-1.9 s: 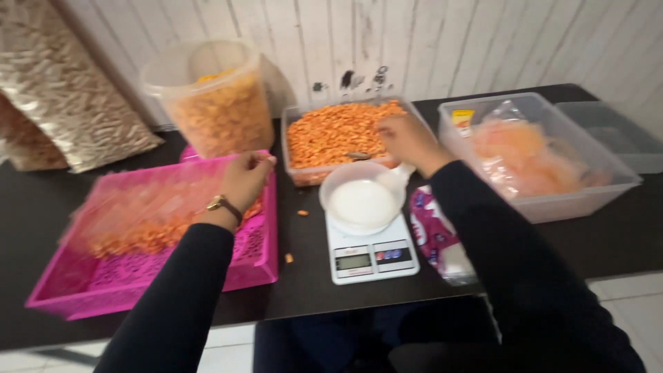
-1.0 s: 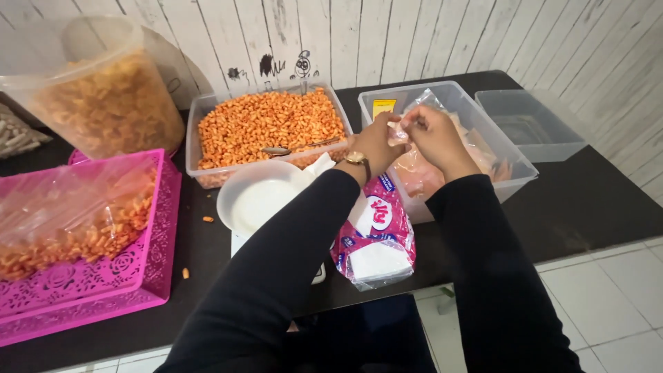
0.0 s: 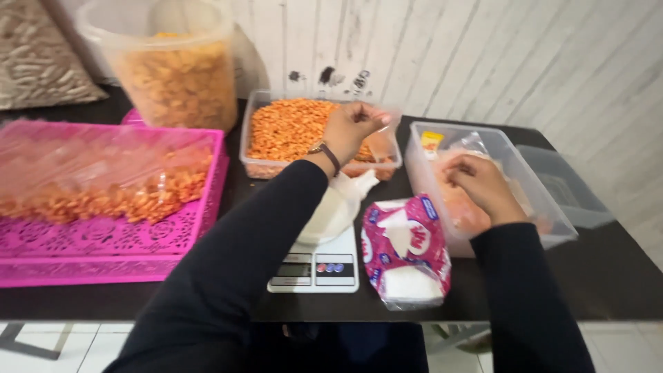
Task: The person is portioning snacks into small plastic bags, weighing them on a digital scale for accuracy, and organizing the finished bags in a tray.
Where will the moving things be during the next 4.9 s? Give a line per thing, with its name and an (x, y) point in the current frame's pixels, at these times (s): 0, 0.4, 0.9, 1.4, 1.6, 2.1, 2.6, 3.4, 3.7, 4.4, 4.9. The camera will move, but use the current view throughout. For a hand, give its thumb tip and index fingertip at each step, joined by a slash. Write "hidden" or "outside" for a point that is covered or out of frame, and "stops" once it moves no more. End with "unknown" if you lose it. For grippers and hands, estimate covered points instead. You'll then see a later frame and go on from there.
small clear zip bag: (381, 135) (306, 123) (315, 120) (312, 130) (318, 142) (300, 132) (298, 134) (297, 137) (297, 137) (300, 145) (288, 115)
metal spoon: (333, 160) (333, 160) (333, 160) (334, 160) (335, 160) (335, 161) (340, 157) (343, 119) (342, 140) (346, 135) (339, 102)
left hand: (388, 123)/(381, 117) (317, 129)/(305, 122) (308, 117)/(300, 97) (315, 136)/(302, 92) (317, 156)/(323, 121) (305, 150)/(303, 118) (304, 151)/(297, 121) (303, 154)/(296, 126) (303, 154)/(296, 125) (303, 160)/(300, 133) (301, 121)/(288, 106)
right hand: (448, 173)/(444, 165) (349, 140)/(342, 127) (327, 134)/(321, 121) (326, 139)/(327, 118) (323, 149)/(323, 131) (364, 152)/(364, 155) (372, 160)/(373, 163) (370, 118)/(362, 119) (360, 127)/(352, 134) (387, 121)/(378, 128) (391, 111)/(383, 106)

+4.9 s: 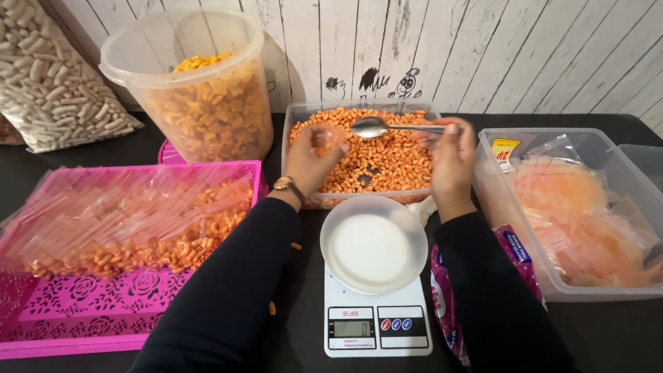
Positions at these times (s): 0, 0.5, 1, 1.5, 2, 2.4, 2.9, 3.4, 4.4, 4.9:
small clear zip bag: (328, 143) (327, 144) (337, 168) (335, 155) (335, 151) (345, 158) (369, 168) (366, 164) (365, 171) (373, 165)
metal spoon: (394, 127) (393, 171) (403, 158) (393, 135) (407, 141) (403, 180) stops
left hand: (344, 150)/(327, 131) (345, 152)/(325, 131) (342, 180)/(336, 156) (346, 170)/(334, 144) (330, 139)/(328, 123) (339, 148)/(342, 156) (373, 191)/(367, 155) (366, 181)/(363, 169) (368, 179)/(366, 158) (363, 146)/(362, 141)
right hand: (457, 128)/(445, 121) (420, 142)/(409, 149) (447, 140)/(438, 142) (445, 130)/(437, 128) (460, 130)/(451, 130) (447, 140)/(463, 122) (386, 155)/(386, 149) (382, 155)/(382, 146) (378, 159)/(380, 155) (385, 146)/(387, 140)

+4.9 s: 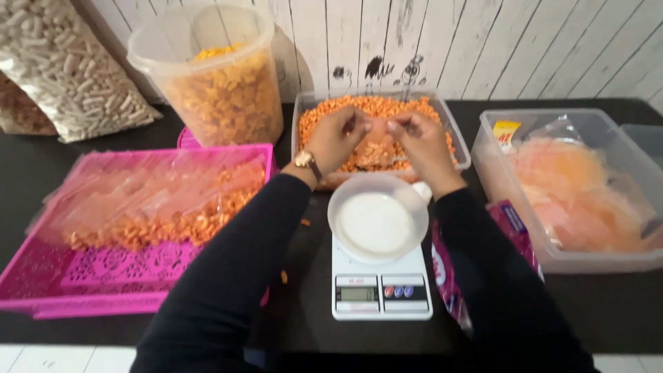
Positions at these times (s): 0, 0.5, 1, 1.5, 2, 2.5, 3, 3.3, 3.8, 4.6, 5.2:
small clear zip bag: (377, 143) (383, 186) (388, 190) (387, 188) (351, 183) (227, 216) (236, 213) hidden hidden hidden hidden
small clear zip bag: hidden hidden hidden hidden hidden hidden hidden hidden hidden (554, 161) (413, 124)
left hand: (368, 126)/(366, 122) (364, 174)/(363, 147) (342, 165)/(338, 143) (352, 194)/(357, 167) (343, 175)/(336, 144) (213, 206)/(213, 205) (221, 206)/(219, 197) (235, 185)/(223, 168) (443, 189)/(424, 189) (557, 187)/(526, 155) (412, 129)/(404, 125)
right hand: (388, 124)/(390, 119) (402, 174)/(405, 139) (435, 160)/(445, 135) (389, 186)/(406, 144) (358, 164)/(356, 152) (244, 188)/(225, 158) (231, 252)/(234, 242) (308, 187)/(306, 179) (552, 176)/(555, 173) (579, 166)/(568, 165) (460, 141)/(461, 118)

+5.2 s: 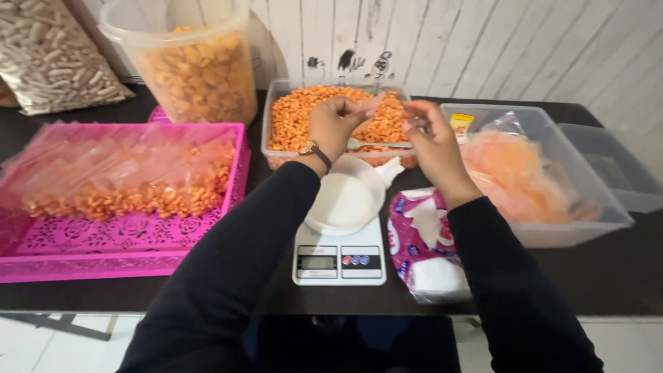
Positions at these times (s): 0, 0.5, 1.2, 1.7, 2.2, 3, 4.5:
small clear zip bag: (370, 110) (339, 125) (328, 125) (329, 140) (328, 140) (311, 124) (311, 130)
metal spoon: (373, 144) (373, 144) (373, 144) (373, 144) (373, 144) (368, 148) (378, 131)
left hand: (369, 115)/(362, 111) (331, 134)/(329, 123) (303, 113)/(307, 121) (335, 159)/(340, 122) (331, 158)/(335, 125) (318, 141)/(315, 107) (319, 147)/(311, 118)
right hand: (407, 125)/(409, 104) (343, 129)/(339, 122) (350, 139)/(350, 115) (334, 150)/(333, 128) (335, 151)/(335, 134) (402, 146)/(395, 145) (405, 110)/(393, 117)

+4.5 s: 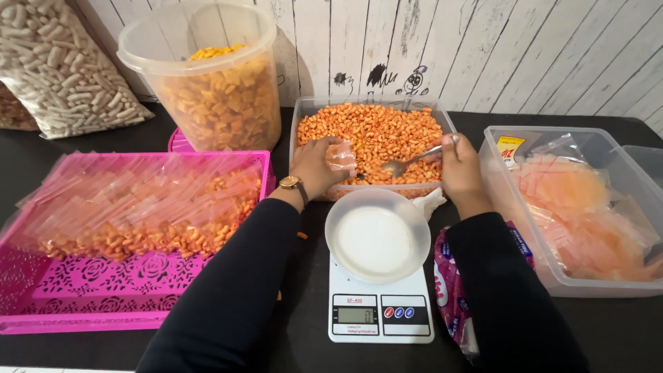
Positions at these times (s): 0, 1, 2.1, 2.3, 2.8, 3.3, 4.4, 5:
small clear zip bag: (341, 157) (349, 161) (328, 144) (333, 151) (342, 151) (331, 145) (343, 150) (331, 142)
metal spoon: (416, 159) (392, 149) (399, 162) (397, 154) (378, 141) (387, 159) (388, 134) (411, 159)
left hand: (351, 176)/(341, 144) (358, 178)/(344, 150) (344, 157)/(324, 133) (347, 167)/(329, 140) (352, 160)/(336, 146) (337, 137)/(327, 128) (354, 156)/(340, 140) (316, 130)/(320, 126)
right hand: (450, 136)/(435, 144) (427, 136)/(422, 133) (434, 142)/(423, 146) (449, 137)/(435, 143) (412, 143)/(401, 140) (404, 147)/(398, 145) (438, 132)/(433, 128) (441, 134)/(433, 134)

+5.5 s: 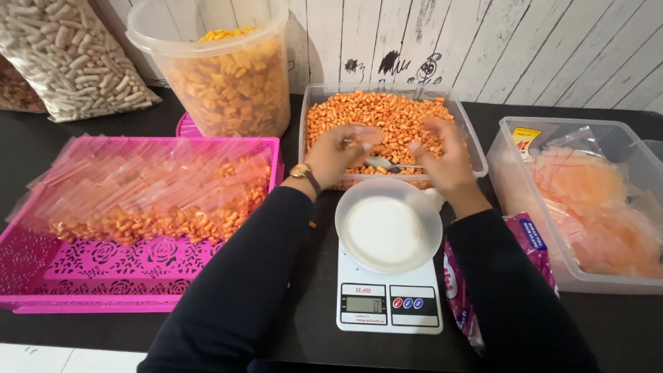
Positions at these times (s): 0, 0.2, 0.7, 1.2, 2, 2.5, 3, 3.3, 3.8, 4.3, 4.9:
small clear zip bag: (363, 140) (377, 149) (387, 145) (386, 152) (388, 150) (386, 152) (386, 155) (385, 157) (385, 162) (433, 127) (413, 138)
left hand: (372, 144)/(369, 127) (387, 165)/(386, 124) (378, 168)/(376, 131) (378, 155)/(377, 145) (381, 157)/(379, 153) (383, 158)/(378, 155) (388, 159)/(386, 155) (379, 157)/(377, 158) (375, 144)/(377, 150) (376, 182)/(379, 149) (381, 171)/(378, 169)
right hand: (407, 143)/(421, 121) (396, 148)/(392, 150) (410, 137)/(408, 141) (403, 145)/(403, 145) (380, 155)/(380, 138) (392, 152)/(394, 150) (390, 149)/(389, 149) (386, 158)/(389, 150) (397, 141)/(394, 146) (453, 125)/(444, 126) (424, 130)/(431, 125)

